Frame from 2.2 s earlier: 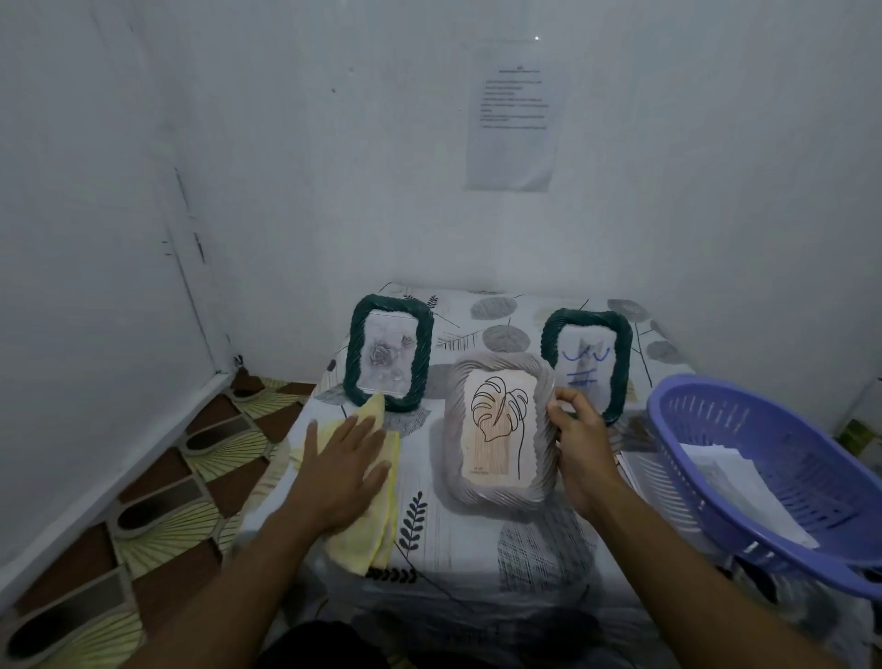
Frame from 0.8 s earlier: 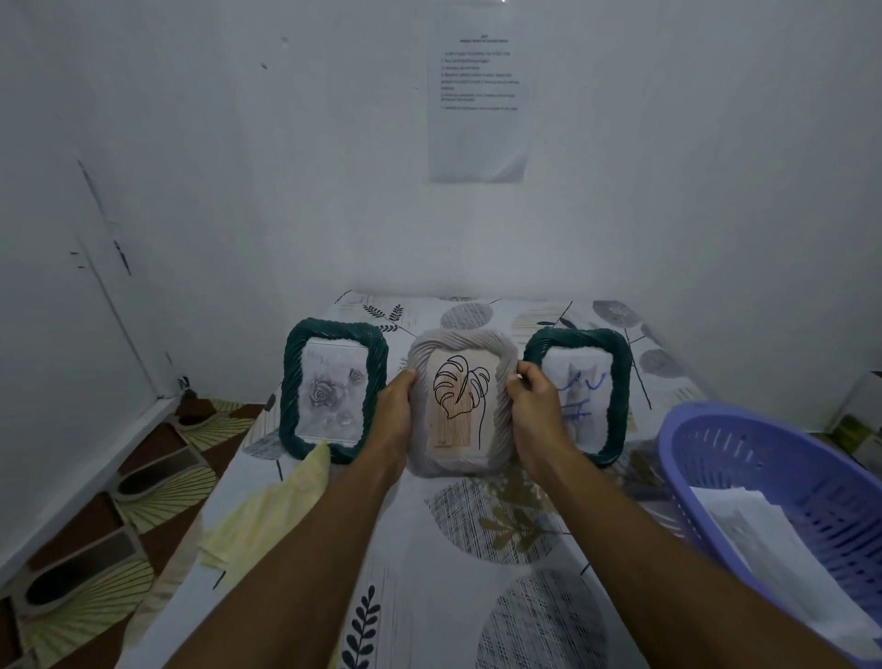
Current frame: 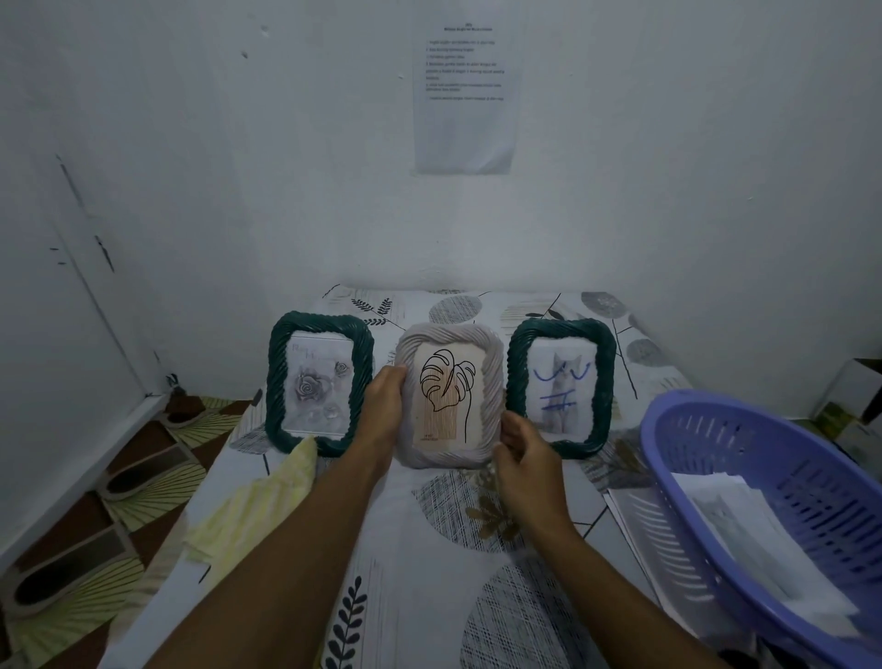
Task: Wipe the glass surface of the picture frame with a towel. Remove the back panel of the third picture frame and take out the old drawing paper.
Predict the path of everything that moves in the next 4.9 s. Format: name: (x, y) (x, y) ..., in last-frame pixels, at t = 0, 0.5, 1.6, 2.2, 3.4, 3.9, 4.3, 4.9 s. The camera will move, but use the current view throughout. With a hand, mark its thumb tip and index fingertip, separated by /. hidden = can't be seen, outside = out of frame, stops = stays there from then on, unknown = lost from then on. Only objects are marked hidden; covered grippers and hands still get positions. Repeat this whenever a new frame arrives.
grey picture frame with leaf drawing: (449, 396) (461, 426) stops
green picture frame: (561, 386) (561, 386) (556, 390) (578, 393) (495, 484) (495, 501) (487, 539) (490, 527)
brown cardboard back panel: hidden hidden hidden hidden (493, 487) (494, 501) (487, 539) (487, 526)
drawing paper with blue scribbles: (561, 388) (561, 388) (557, 391) (578, 393) hidden hidden hidden hidden
left hand: (403, 369)/(423, 382) (437, 475)/(408, 425) (460, 542)/(440, 480) (452, 493)/(445, 472) (447, 435)/(450, 427) (468, 469)/(446, 421) (458, 440)/(452, 462) (424, 435)/(444, 472)
right hand: (498, 442)/(497, 408) (510, 484)/(501, 448) (606, 368)/(603, 353) (651, 353)/(635, 334) (538, 479)/(528, 450) (548, 457)/(540, 462) (543, 448)/(530, 419) (556, 449)/(536, 422)

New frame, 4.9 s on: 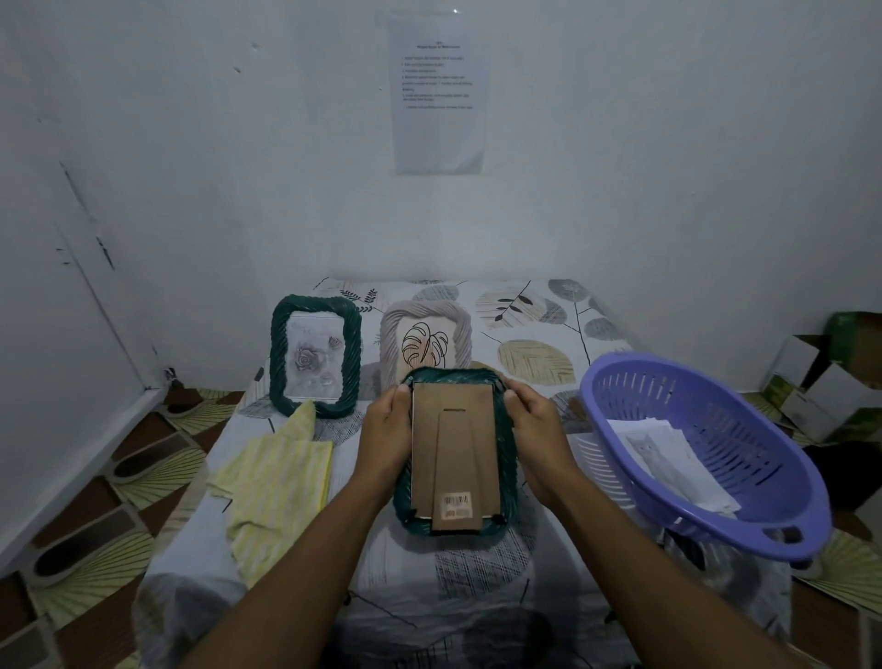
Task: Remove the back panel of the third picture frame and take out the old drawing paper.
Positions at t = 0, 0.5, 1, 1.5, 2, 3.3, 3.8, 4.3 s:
green picture frame: (456, 454) (478, 412) (470, 401) (464, 390) (463, 423) (519, 502) stops
brown cardboard back panel: (455, 454) (478, 412) (469, 399) (463, 388) (462, 420) (510, 480) (507, 470) (478, 461)
left hand: (403, 385)/(419, 414) (444, 427)/(442, 401) (425, 433)/(421, 373) (414, 422)/(411, 365) (404, 413)/(416, 414) (493, 455)/(488, 470) (487, 454)/(491, 462) (441, 445)/(436, 414)
right hand: (508, 393)/(493, 374) (536, 392)/(526, 379) (501, 441)/(511, 372) (503, 434)/(509, 373) (522, 427)/(499, 415) (529, 467)/(526, 487) (527, 456)/(524, 460) (524, 448)/(513, 431)

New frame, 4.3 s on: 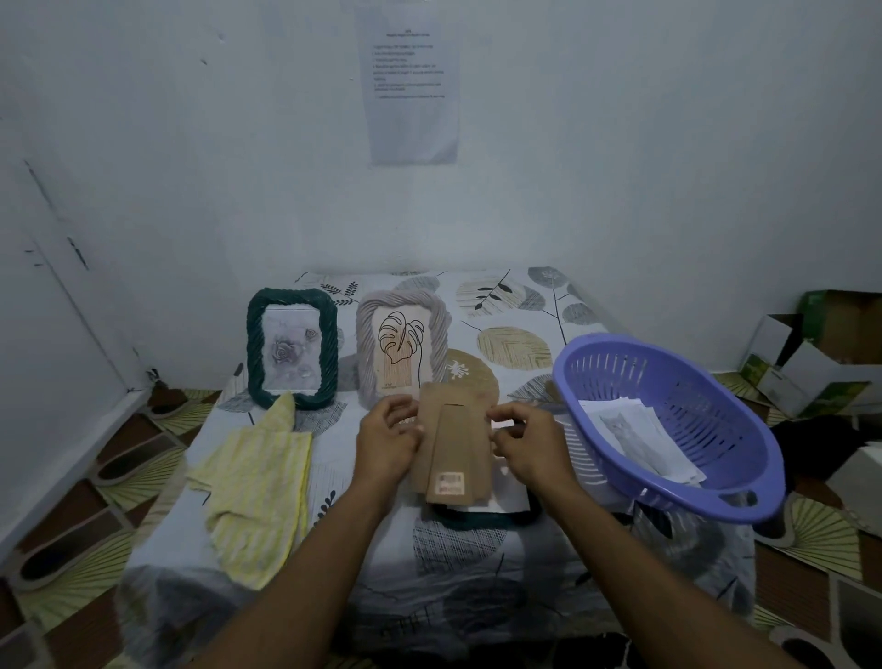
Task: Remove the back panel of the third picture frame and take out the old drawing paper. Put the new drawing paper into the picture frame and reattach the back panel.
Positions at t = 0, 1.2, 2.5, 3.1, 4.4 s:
green picture frame: (485, 490) (477, 466) (479, 468) (471, 471) (471, 471)
brown cardboard back panel: (453, 444) (376, 467) (356, 469) stops
drawing paper with blue scribbles: (504, 486) (476, 464) (479, 464) (473, 458) (575, 453)
left hand: (417, 430)/(412, 400) (381, 465)/(379, 441) (468, 453)/(443, 442) (443, 434)/(441, 444) (541, 403)/(547, 423)
right hand: (498, 430)/(487, 414) (488, 454)/(488, 438) (512, 443)/(504, 424) (505, 442)/(497, 424) (570, 385)/(577, 368)

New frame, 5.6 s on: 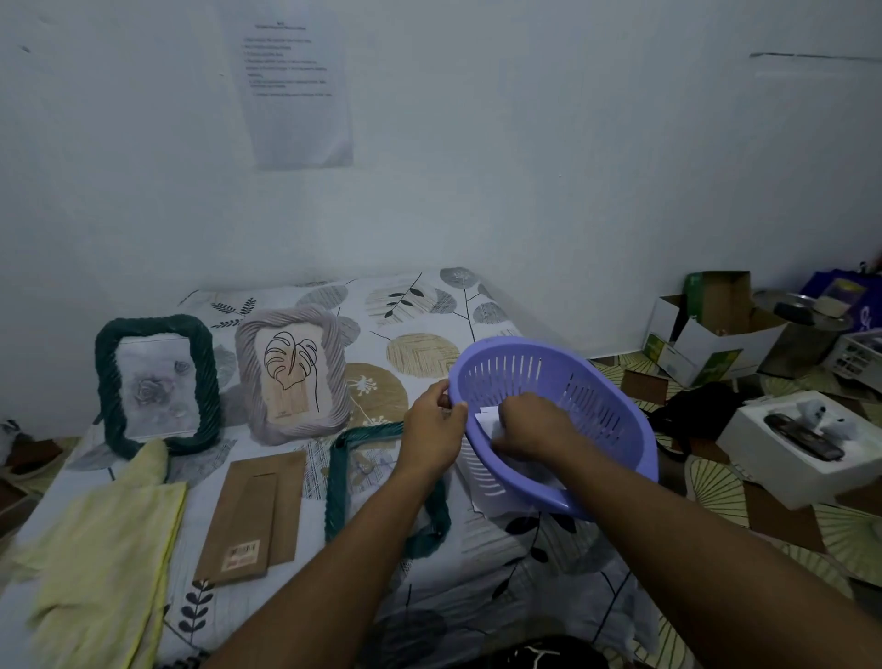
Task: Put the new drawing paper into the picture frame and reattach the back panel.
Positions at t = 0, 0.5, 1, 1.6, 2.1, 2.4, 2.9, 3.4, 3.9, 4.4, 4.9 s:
brown cardboard back panel: (254, 516) (254, 516) (254, 516) (254, 516) (254, 516) (254, 516) (254, 516) (254, 516) (254, 516) (266, 503) (264, 486)
drawing paper with grey sketch: (492, 423) (504, 395) (381, 435) (378, 493) (358, 501) stops
left hand: (463, 398)/(467, 382) (455, 382)/(451, 371) (358, 417)/(345, 397) (360, 487)/(356, 461) (346, 497)/(326, 475) (344, 495)/(325, 471) (341, 489)/(323, 466) (340, 490)/(323, 467) (341, 494)/(324, 471) (264, 495)/(239, 497) (263, 465)/(230, 471)
right hand: (492, 442)/(512, 433) (505, 361)/(514, 373) (412, 400)/(414, 408) (403, 473)/(410, 454) (380, 481)/(386, 460) (380, 484)/(389, 457) (391, 476)/(400, 466) (389, 478)/(398, 459) (389, 477)/(396, 453) (389, 472)/(397, 450) (382, 467)/(389, 444)

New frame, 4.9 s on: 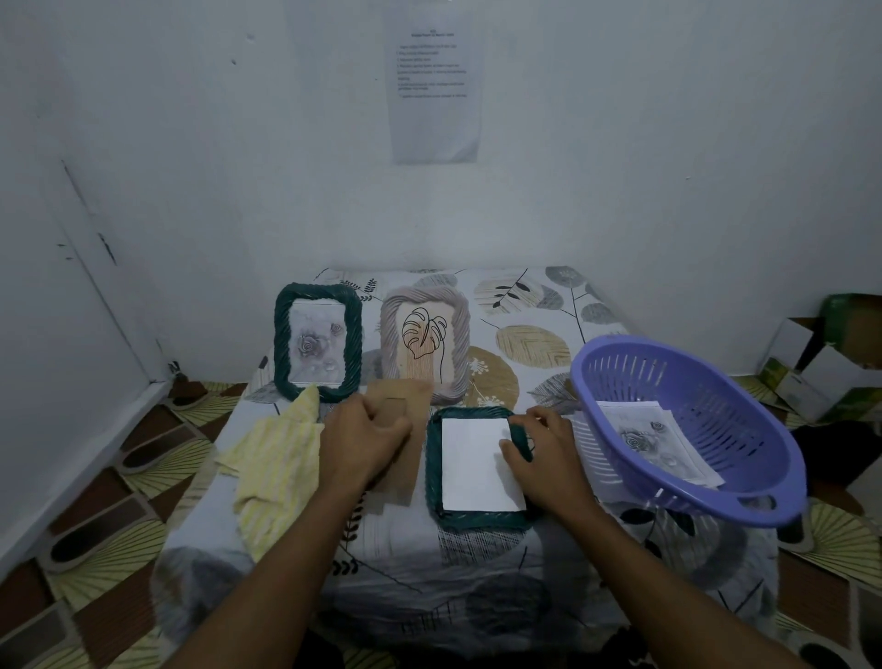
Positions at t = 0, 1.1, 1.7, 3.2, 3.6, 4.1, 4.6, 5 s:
brown cardboard back panel: (394, 439) (484, 455) (483, 461) (480, 467) stops
left hand: (406, 417)/(380, 417) (452, 438)/(454, 423) (450, 443)/(450, 426) (454, 450)/(446, 450) (452, 449)/(449, 427) (454, 450)/(447, 428) (455, 450)/(448, 426) (448, 467)/(437, 454)
right hand: (504, 438)/(509, 420) (508, 442)/(510, 417) (509, 449)/(508, 423) (497, 438)/(510, 412) (494, 441)/(511, 409) (494, 441)/(502, 417) (495, 441)/(508, 414) (514, 458)/(511, 445)

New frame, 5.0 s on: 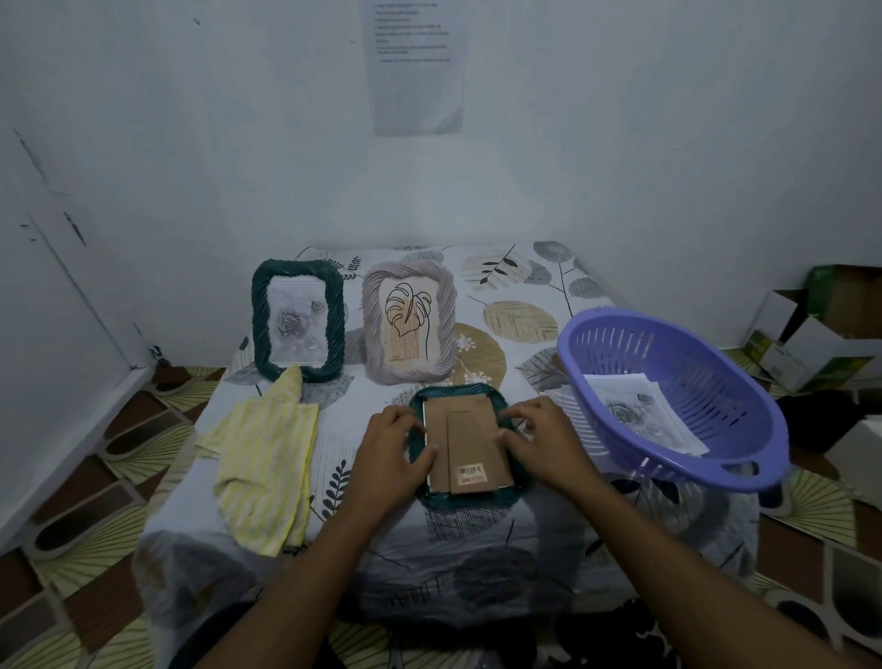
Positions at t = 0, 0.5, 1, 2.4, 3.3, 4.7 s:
left hand: (434, 443)/(423, 431) (441, 465)/(435, 445) (442, 464)/(434, 447) (440, 465)/(433, 445) (449, 495)/(421, 479) (443, 493)/(433, 471)
right hand: (501, 433)/(497, 420) (500, 503)/(516, 477) (500, 497)/(512, 470) (500, 494)/(508, 473) (493, 493)/(505, 468) (490, 492)/(494, 460)

